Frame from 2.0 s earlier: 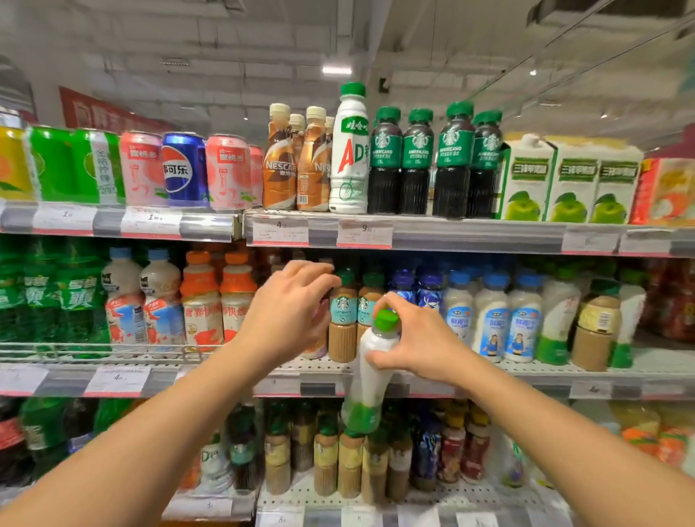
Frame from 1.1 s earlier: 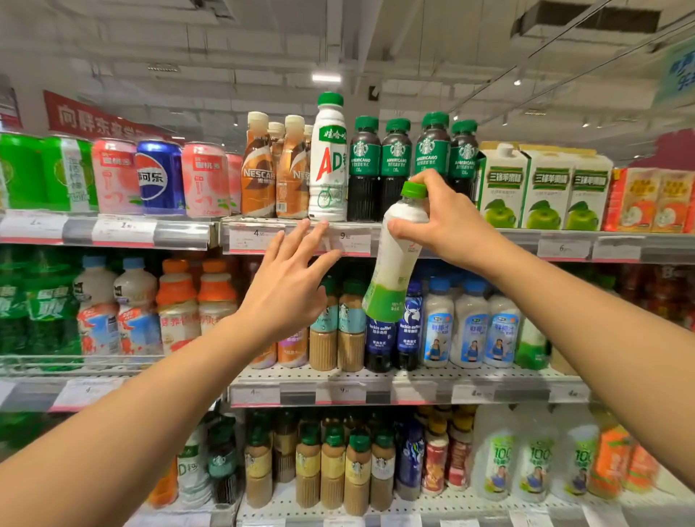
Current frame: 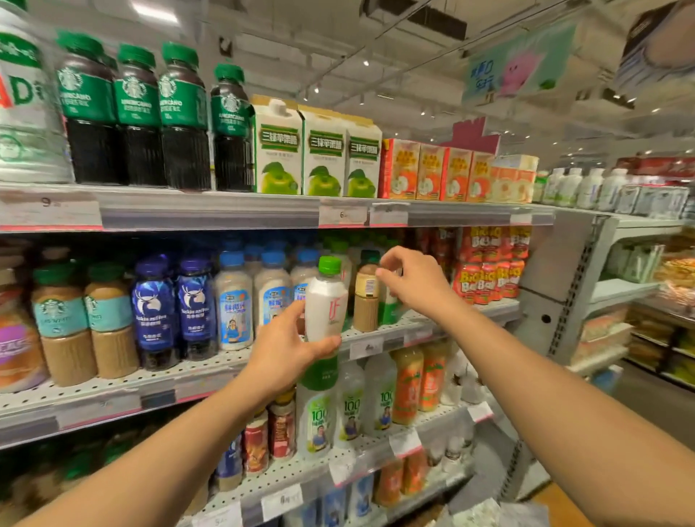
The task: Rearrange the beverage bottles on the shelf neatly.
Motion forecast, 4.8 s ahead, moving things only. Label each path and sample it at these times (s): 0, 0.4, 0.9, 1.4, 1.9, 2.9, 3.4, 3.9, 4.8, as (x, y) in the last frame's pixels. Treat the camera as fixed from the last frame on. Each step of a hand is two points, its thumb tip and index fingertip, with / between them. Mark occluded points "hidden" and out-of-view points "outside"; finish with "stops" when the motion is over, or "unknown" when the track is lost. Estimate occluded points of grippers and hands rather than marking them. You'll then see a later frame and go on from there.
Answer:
white coconut water bottle with green cap: (324, 323) (326, 343) (339, 316) (372, 285) (368, 285) (366, 291) stops
Starbucks latte bottle with yellow label: (367, 291) (370, 293) (380, 295) (438, 304) (443, 320) (415, 324) (284, 401) (99, 495) outside
left hand: (340, 340)/(322, 308) (346, 360)/(329, 326) (360, 334)/(343, 303) (389, 297)/(367, 286) (387, 295)/(359, 285) (366, 319)/(352, 335) (121, 406)/(121, 390) outside outside
right hand: (376, 268)/(379, 268) (362, 280)/(371, 251) (365, 285)/(383, 258) (426, 295)/(444, 271) (431, 313)/(448, 289) (404, 318)/(418, 291) (270, 401)/(279, 359) (83, 507)/(103, 446) outside/(32, 467)

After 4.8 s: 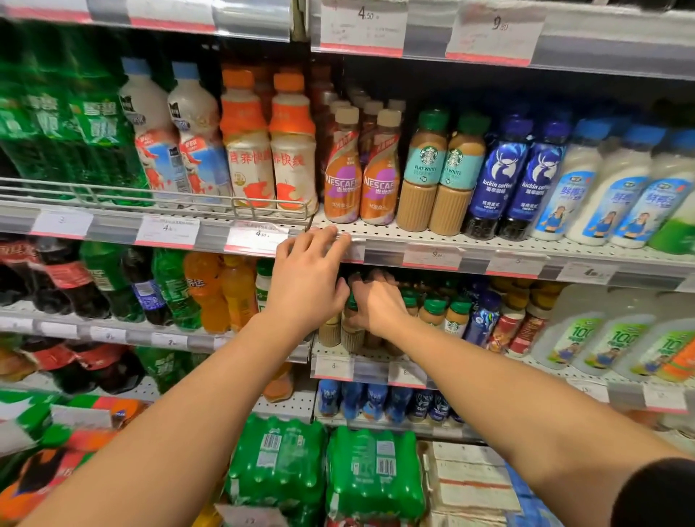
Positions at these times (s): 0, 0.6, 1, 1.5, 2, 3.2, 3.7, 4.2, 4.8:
white AD calcium milk bottle: outside outside outside outside outside outside outside (654, 134) (512, 346)
left hand: (342, 281)/(341, 237) (342, 283)/(342, 237) (342, 285)/(342, 236) (371, 280)/(362, 237) (469, 142)/(481, 88) (407, 89)/outside (445, 122)/(451, 34) (460, 205)/(465, 146) (339, 300)/(339, 259)
right hand: (345, 320)/(356, 284) (351, 320)/(355, 286) (359, 311)/(356, 276) (479, 295)/(471, 283) (595, 140)/(571, 123) outside outside (662, 102)/outside (507, 330)/(550, 290)

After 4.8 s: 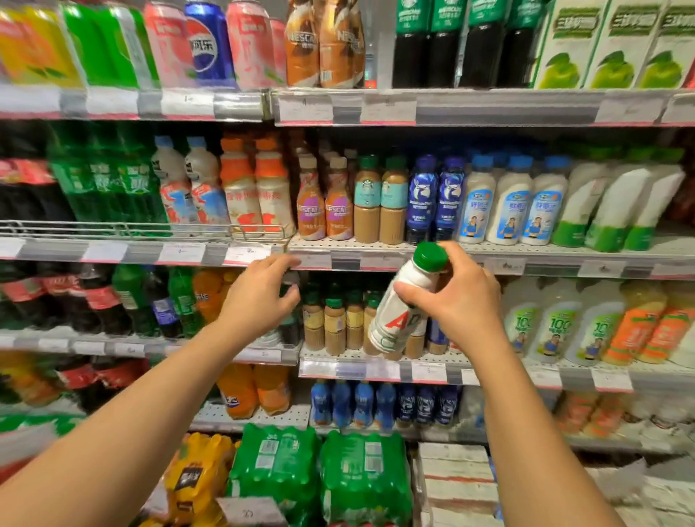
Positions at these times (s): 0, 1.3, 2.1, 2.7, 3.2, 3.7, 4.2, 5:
white AD calcium milk bottle: (404, 299) (316, 305) (291, 311) (285, 312) stops
dark Starbucks Americano bottle: (289, 324) (272, 306) (218, 330) (233, 324) (288, 308) (364, 136) (392, 21) (381, 22)
left hand: (299, 286)/(299, 258) (268, 290)/(263, 272) (215, 312)/(212, 292) (236, 301)/(230, 276) (289, 276)/(281, 247) (315, 141)/(317, 105) (322, 146)/(322, 106) (326, 147)/(328, 105)
right hand: (397, 287)/(425, 260) (297, 297)/(316, 274) (274, 300)/(295, 283) (275, 305)/(287, 284) (271, 311)/(285, 284) (341, 130)/(370, 108) (367, 0)/outside (359, 53)/(391, 64)

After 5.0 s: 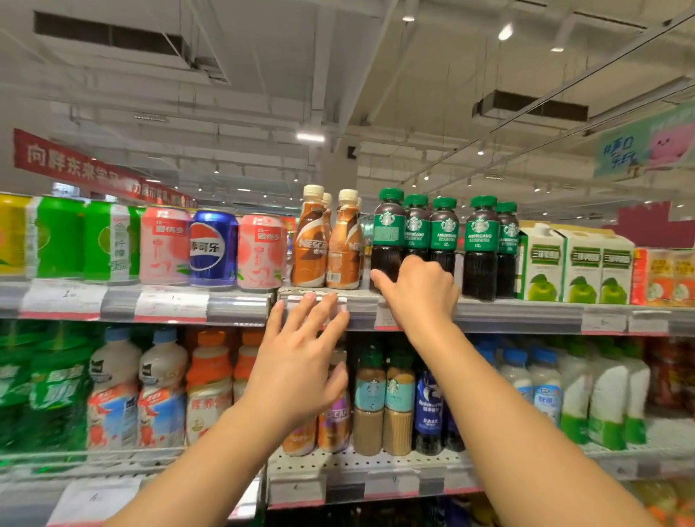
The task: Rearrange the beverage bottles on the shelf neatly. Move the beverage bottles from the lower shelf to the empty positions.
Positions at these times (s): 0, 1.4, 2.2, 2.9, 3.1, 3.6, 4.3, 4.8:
left hand: (344, 363)/(342, 312) outside outside outside outside outside outside unknown
right hand: (374, 266)/(405, 278) outside outside outside/(153, 514) outside/(172, 504) outside outside unknown

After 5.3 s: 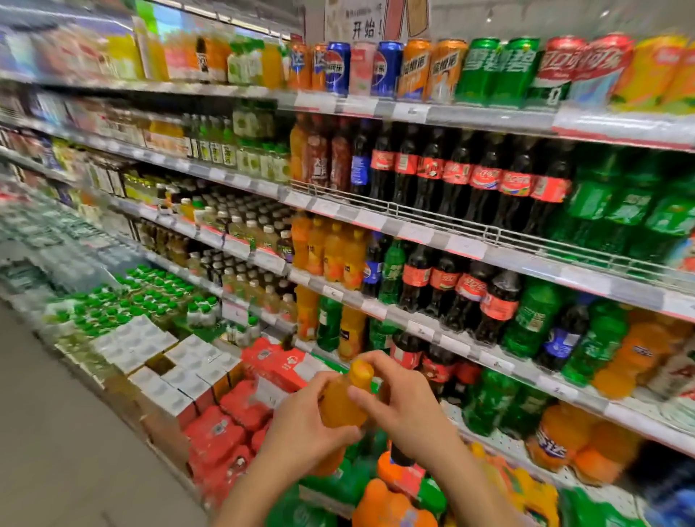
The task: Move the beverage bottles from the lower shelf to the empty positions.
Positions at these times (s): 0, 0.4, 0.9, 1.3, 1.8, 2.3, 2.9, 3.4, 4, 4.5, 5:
Minute Maid orange juice bottle: (341, 413) (294, 372) (269, 307) (281, 290) (275, 257) (240, 248) (245, 242) (282, 227) (294, 231) (286, 216) (292, 225)
orange Fanta bottle: (301, 240) (301, 240) (301, 240) (301, 240) (301, 240) (300, 241) (301, 245) (350, 274) (367, 286) (366, 292) (404, 314)
left hand: (365, 432)/(350, 384) (315, 372)/(299, 339) (288, 309)/(271, 287) (294, 290)/(279, 272) (285, 255)/(279, 246) (251, 250)/(245, 241) (257, 250)/(251, 239) (293, 234)/(289, 224) (304, 236)/(297, 224) (300, 236)/(300, 227) (382, 262)/(398, 258)
right hand: (347, 388)/(353, 369) (330, 358)/(333, 334) (349, 296)/(356, 285) (377, 263)/(389, 253) (328, 248)/(337, 233) (286, 219)/(290, 227) (291, 228)/(295, 223) (359, 243)/(356, 241) (373, 254)/(375, 255) (367, 259)/(374, 265) (411, 275)/(427, 287)

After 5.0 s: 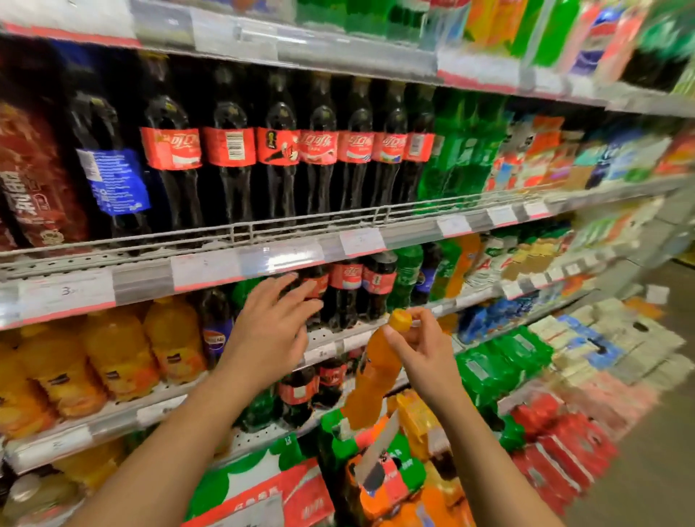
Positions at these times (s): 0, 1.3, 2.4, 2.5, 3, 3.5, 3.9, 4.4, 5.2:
orange Fanta bottle: (377, 369) (501, 256) (475, 263) stops
Pepsi bottle with blue label: (426, 273) (426, 273) (426, 273) (426, 273) (426, 273) (426, 273) (425, 276) (428, 274) (422, 332)
left hand: (301, 325)/(315, 303) (470, 264)/(470, 225) (471, 266)/(470, 226) (471, 266)/(469, 226) (479, 247)/(468, 228) (416, 278)/(401, 232) (414, 279)/(403, 231) (410, 280)/(399, 232) (298, 328)/(272, 308)
right hand: (386, 324)/(398, 323) (523, 239)/(520, 231) (485, 237)/(490, 229) (487, 238)/(490, 232) (480, 269)/(475, 264) (443, 255)/(449, 255) (436, 250)/(441, 251) (442, 255)/(444, 247) (465, 294)/(454, 292)

